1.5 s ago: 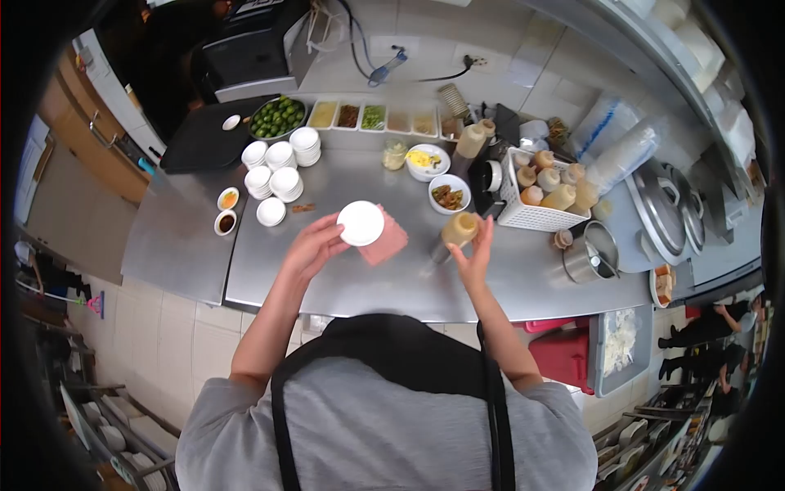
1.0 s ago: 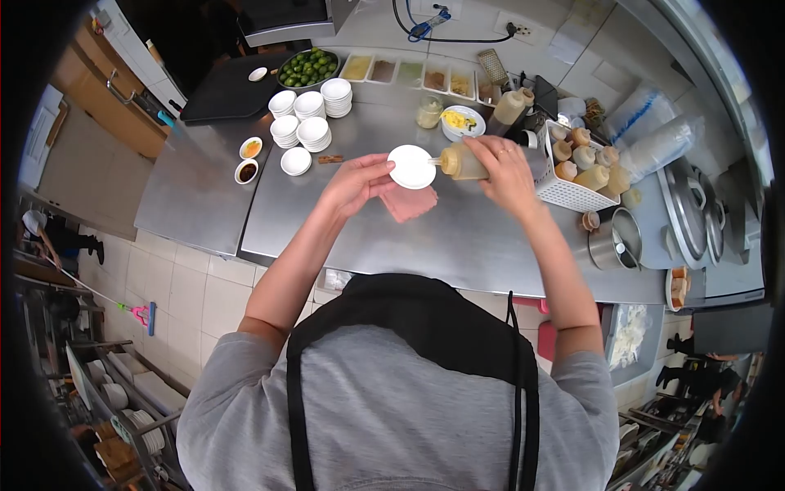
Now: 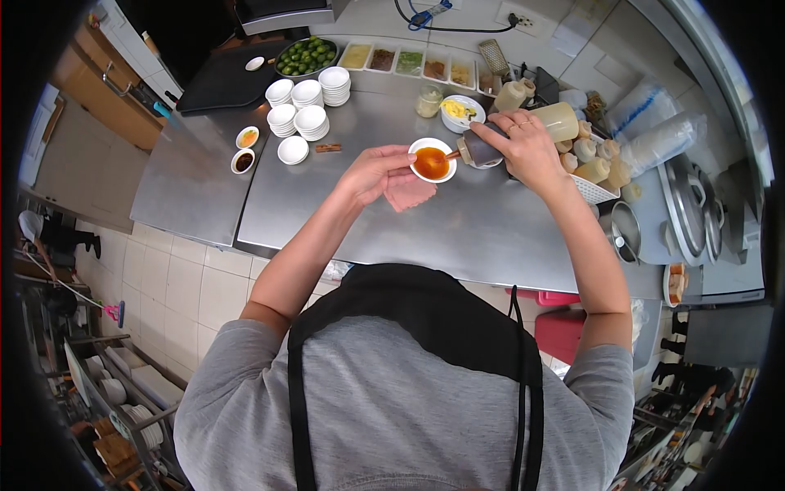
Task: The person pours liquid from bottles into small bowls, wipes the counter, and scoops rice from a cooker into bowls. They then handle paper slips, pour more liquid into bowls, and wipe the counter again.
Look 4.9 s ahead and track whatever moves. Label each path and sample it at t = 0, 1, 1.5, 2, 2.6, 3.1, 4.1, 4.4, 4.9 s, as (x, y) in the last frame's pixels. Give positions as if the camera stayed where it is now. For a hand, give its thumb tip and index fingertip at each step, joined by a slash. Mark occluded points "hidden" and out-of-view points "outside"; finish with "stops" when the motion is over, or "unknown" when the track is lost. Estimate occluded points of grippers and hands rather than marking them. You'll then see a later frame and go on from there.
small white sauce dish: (432, 160) (441, 159) (427, 157) (383, 155) (366, 156) (358, 161) (340, 137) (353, 119) (372, 104)
squeeze bottle of brown sauce: (518, 134) (499, 162) (590, 119) (613, 124) hidden hidden hidden hidden hidden
pink cloth: (410, 190) (410, 190) (410, 190) (410, 190) (410, 190) (547, 228) (418, 206) stops
left hand: (411, 151)/(416, 148) (419, 148)/(426, 146) (407, 148)/(412, 144) (364, 152)/(368, 147) (345, 154)/(349, 149) (339, 158)/(345, 155) (321, 135)/(325, 133) (336, 117)/(341, 117) (357, 101)/(360, 102)
right hand: (512, 140)/(479, 122) (503, 178)/(495, 139) (582, 117)/(601, 99) (609, 114)/(633, 117) (490, 121)/(492, 106) (537, 228)/(542, 207) (410, 92)/(409, 78) (419, 63)/(414, 60) (424, 55)/(420, 52)

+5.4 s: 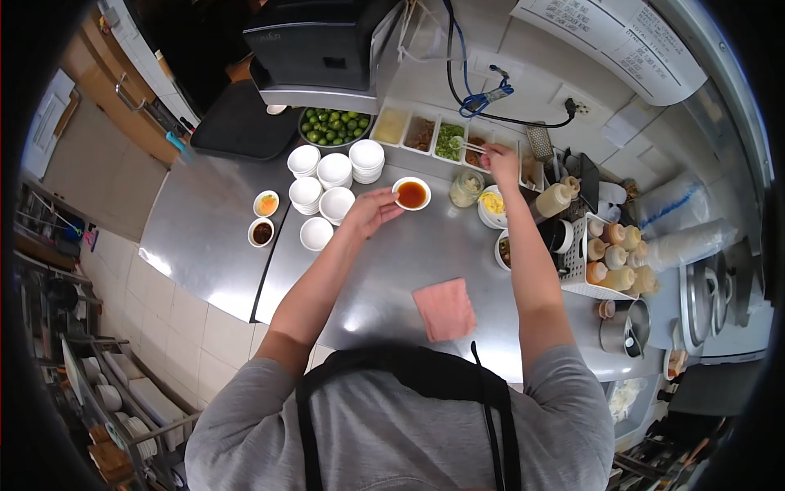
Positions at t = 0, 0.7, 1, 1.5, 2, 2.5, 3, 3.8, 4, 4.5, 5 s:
small white sauce dish: (411, 194) (413, 182) (406, 181) (347, 206) (293, 264) (286, 274) (286, 262) stops
pink cloth: (444, 309) (444, 309) (444, 309) (444, 309) (440, 311) (421, 247) (419, 209) (540, 332) (523, 310) (536, 324) (536, 324)
small condiment spoon: (473, 146) (433, 173) (453, 147) (453, 136) (454, 146) stops
left hand: (395, 189)/(398, 188) (397, 178)/(399, 176) (391, 178)/(392, 175) (328, 206)/(333, 201) (279, 267)/(281, 260) (274, 277)/(274, 272) (275, 266)/(273, 263) (408, 328)/(410, 320) (429, 339)/(433, 327) stops
right hand: (488, 146)/(481, 144) (459, 176)/(453, 168) (477, 153)/(472, 148) (455, 138)/(459, 137) (437, 285)/(440, 280) (405, 257)/(401, 235) (398, 215)/(400, 191) (539, 336)/(548, 326) (529, 324)/(536, 317) (471, 392)/(469, 385) (476, 340)/(482, 331)

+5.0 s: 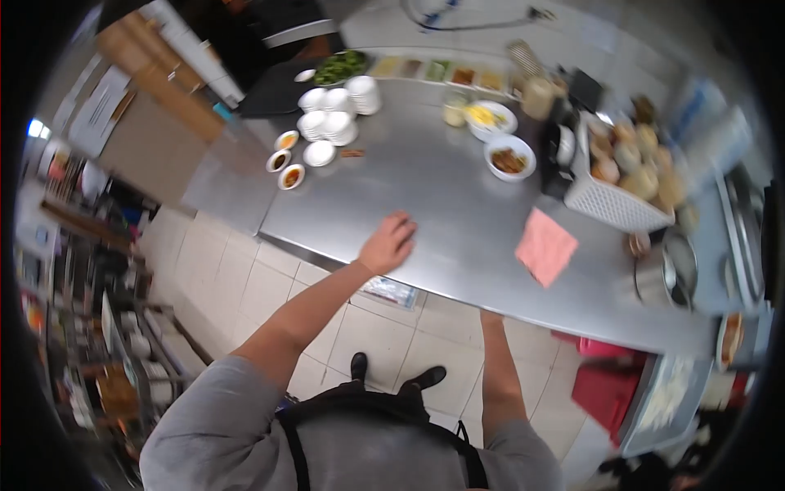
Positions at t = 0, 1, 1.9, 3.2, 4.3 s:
white rice bowl: hidden hidden (473, 307) (614, 261) (614, 261)
right hand: (485, 279)/(493, 270) (481, 273)/(489, 264) (481, 292)/(489, 284) (462, 313)/(463, 304) (482, 288)/(484, 283)

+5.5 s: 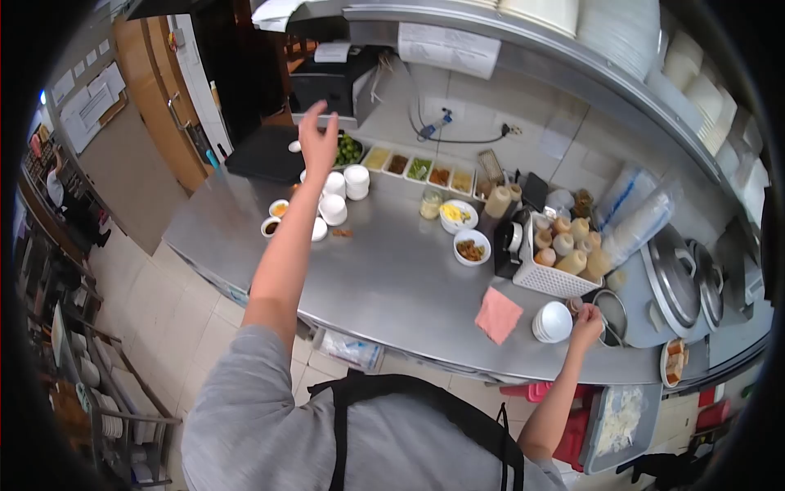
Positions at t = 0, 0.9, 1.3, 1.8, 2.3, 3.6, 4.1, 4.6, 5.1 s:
printed paper slip: hidden (338, 159) (438, 100) (506, 62) (506, 62) (506, 62) hidden hidden hidden
printed paper slip: hidden (338, 118) (282, 110) (211, 9) hidden hidden hidden hidden hidden
steel rice cooker lid: (676, 276) (676, 276) (676, 276) (676, 276) (676, 276) (676, 276) (676, 276) (678, 277) (708, 262)
left hand: (336, 113)/(325, 101) (314, 152)/(332, 125) (287, 112)/(267, 82) (214, 13)/outside outside (569, 333)/(575, 314) (609, 279)/(611, 267) (626, 304)/(625, 296) (632, 289)/(631, 282)
right hand: (584, 303)/(587, 305) (340, 157)/(354, 128) (445, 110)/(448, 102) (513, 87)/(528, 80) (503, 267)/(517, 258) (672, 391)/(677, 387) (698, 285)/(698, 282) (689, 258)/(686, 249) (719, 243)/(718, 238)

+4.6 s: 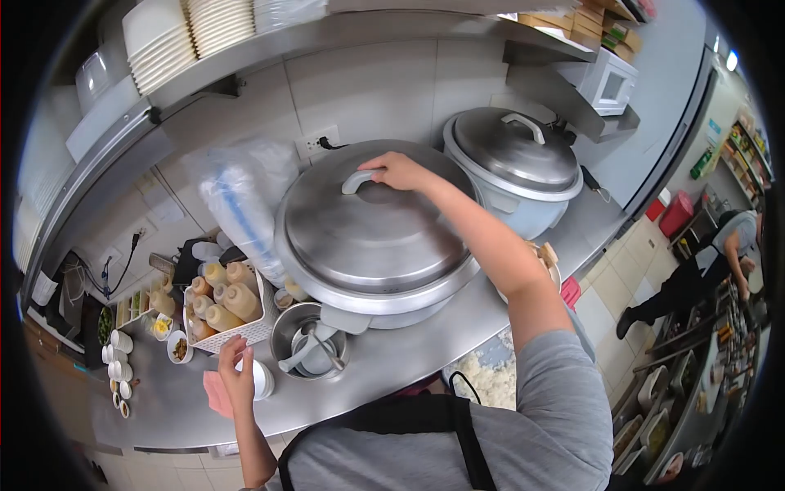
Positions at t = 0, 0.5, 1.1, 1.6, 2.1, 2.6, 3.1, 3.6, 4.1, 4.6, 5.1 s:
white rice bowl: (259, 379) (259, 379) (259, 379) (259, 379) (249, 377) (250, 366) (245, 366) (234, 288) (276, 218) stops
steel rice cooker lid: (374, 215) (460, 133) (502, 135) (489, 138) stops
white rice paddle: (304, 350) (304, 350) (304, 350) (304, 350) (298, 354) (277, 315) (401, 225) (380, 210) (367, 185) (361, 240) (365, 196)
left hand: (248, 347)/(243, 339) (243, 325)/(238, 319) (234, 338)/(230, 333) (208, 357)/(203, 351) (241, 378)/(230, 373) (231, 366)/(226, 363) (224, 367)/(219, 362) (243, 302)/(247, 272) (279, 237)/(257, 220) stops
right hand: (372, 175)/(360, 167) (462, 92)/(457, 86) (503, 98)/(505, 97) (462, 121)/(470, 103) (303, 356)/(305, 352) (271, 324)/(264, 294) (399, 226)/(401, 214) (382, 198)/(373, 200) (364, 197)/(364, 198) (364, 217)/(364, 221) (356, 204)/(353, 205)

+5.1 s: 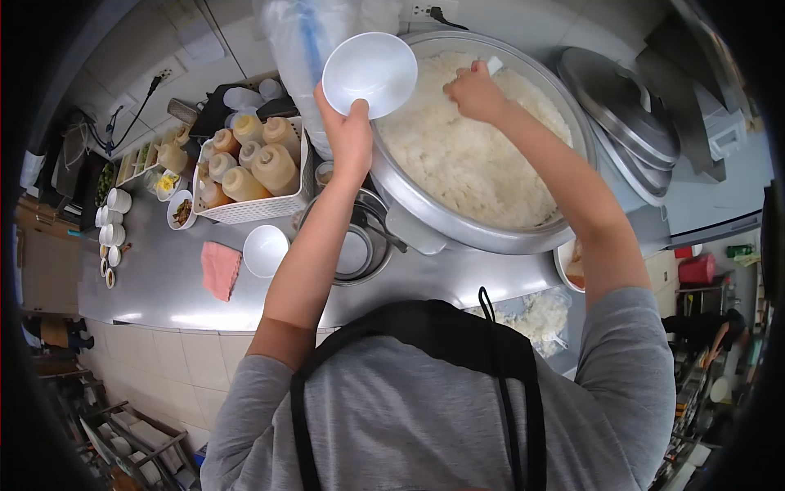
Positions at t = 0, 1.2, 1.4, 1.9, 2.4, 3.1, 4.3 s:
white rice bowl: (369, 76) (369, 78) (357, 81) (342, 82) (349, 79) stops
white rice paddle: (472, 91) (443, 136) (437, 137) (436, 64) (435, 130) (452, 69) (456, 146)
left hand: (363, 101)/(337, 73) (361, 104)/(328, 75) (354, 107)/(317, 80) (346, 108)/(310, 88) (350, 107)/(311, 84) (352, 105)/(313, 82) (354, 105)/(320, 79)
right hand: (462, 96)/(457, 95) (450, 137)/(449, 140) (450, 127)/(446, 131) (434, 70)/(428, 70) (447, 132)/(438, 134) (452, 71)/(452, 72) (467, 142)/(467, 141)

